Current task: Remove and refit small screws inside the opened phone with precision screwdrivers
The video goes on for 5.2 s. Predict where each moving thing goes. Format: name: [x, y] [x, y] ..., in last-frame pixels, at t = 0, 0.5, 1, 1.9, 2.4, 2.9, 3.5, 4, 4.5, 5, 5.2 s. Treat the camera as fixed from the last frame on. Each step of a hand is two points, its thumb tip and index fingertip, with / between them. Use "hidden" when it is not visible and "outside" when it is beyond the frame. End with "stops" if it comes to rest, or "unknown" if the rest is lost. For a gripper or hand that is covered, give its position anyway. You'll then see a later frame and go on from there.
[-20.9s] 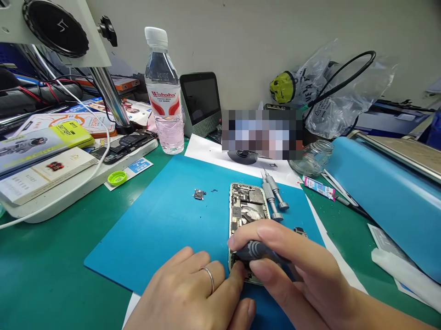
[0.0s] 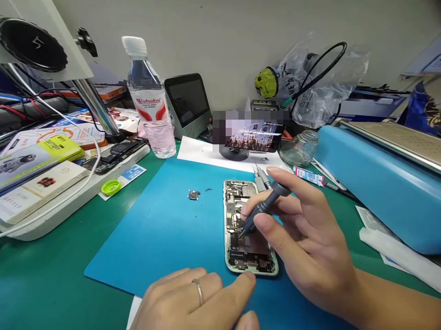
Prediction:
dark grey precision screwdriver: [263, 210] [263, 216] [273, 296] [307, 175] [291, 180] [299, 200] [282, 197] stops
small black phone speaker module: hidden hidden [293, 226] [293, 226] [293, 226] [293, 226] [293, 226] [297, 224] [296, 230] [297, 238] [297, 239]

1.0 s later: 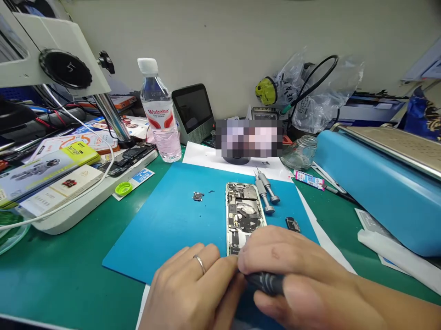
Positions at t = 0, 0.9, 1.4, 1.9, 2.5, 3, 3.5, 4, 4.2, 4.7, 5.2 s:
dark grey precision screwdriver: [266, 282] [305, 179] [291, 184] [297, 203] [281, 199] stops
small black phone speaker module: [293, 225] [293, 225] [293, 225] [293, 225] [293, 225] [296, 225] [295, 232] [296, 239] [295, 240] [296, 248] [292, 245]
left hand: [232, 265]/[234, 282] [250, 292]/[251, 264] [255, 304]/[256, 257] [250, 299]/[254, 254] [255, 297]/[256, 255] [251, 300]/[254, 255] [254, 302]/[255, 252] [254, 302]/[257, 253] [253, 302]/[256, 252] [254, 301]/[257, 254] [253, 304]/[256, 255]
right hand: [255, 296]/[246, 269] [293, 182]/[291, 170] [281, 190]/[280, 180] [292, 191]/[314, 210] [281, 232]/[322, 239] [298, 229]/[315, 237] [307, 240]/[309, 238] [312, 246]/[314, 246] [311, 247]/[313, 247] [308, 251]/[307, 252] [292, 250]/[286, 251]

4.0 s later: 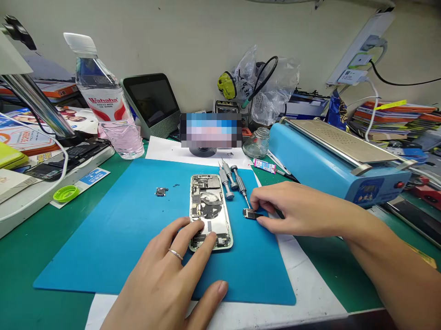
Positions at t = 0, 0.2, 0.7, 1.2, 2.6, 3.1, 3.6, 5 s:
small black phone speaker module: [252, 214] [251, 215] [251, 222] [248, 220] [249, 220] [249, 226] [242, 218] [221, 237]
left hand: [214, 275]/[218, 232] [214, 276]/[217, 231] [214, 275]/[217, 233] [214, 277]/[217, 235] [235, 275]/[223, 224] [218, 272]/[217, 231] [221, 273]/[216, 227] unknown
right hand: [263, 218]/[264, 218] [262, 219]/[263, 219] [259, 223]/[259, 224] [246, 224]/[244, 226] [243, 207]/[229, 211] [247, 221]/[241, 221] [242, 213]/[247, 219] [227, 237]/[221, 243]

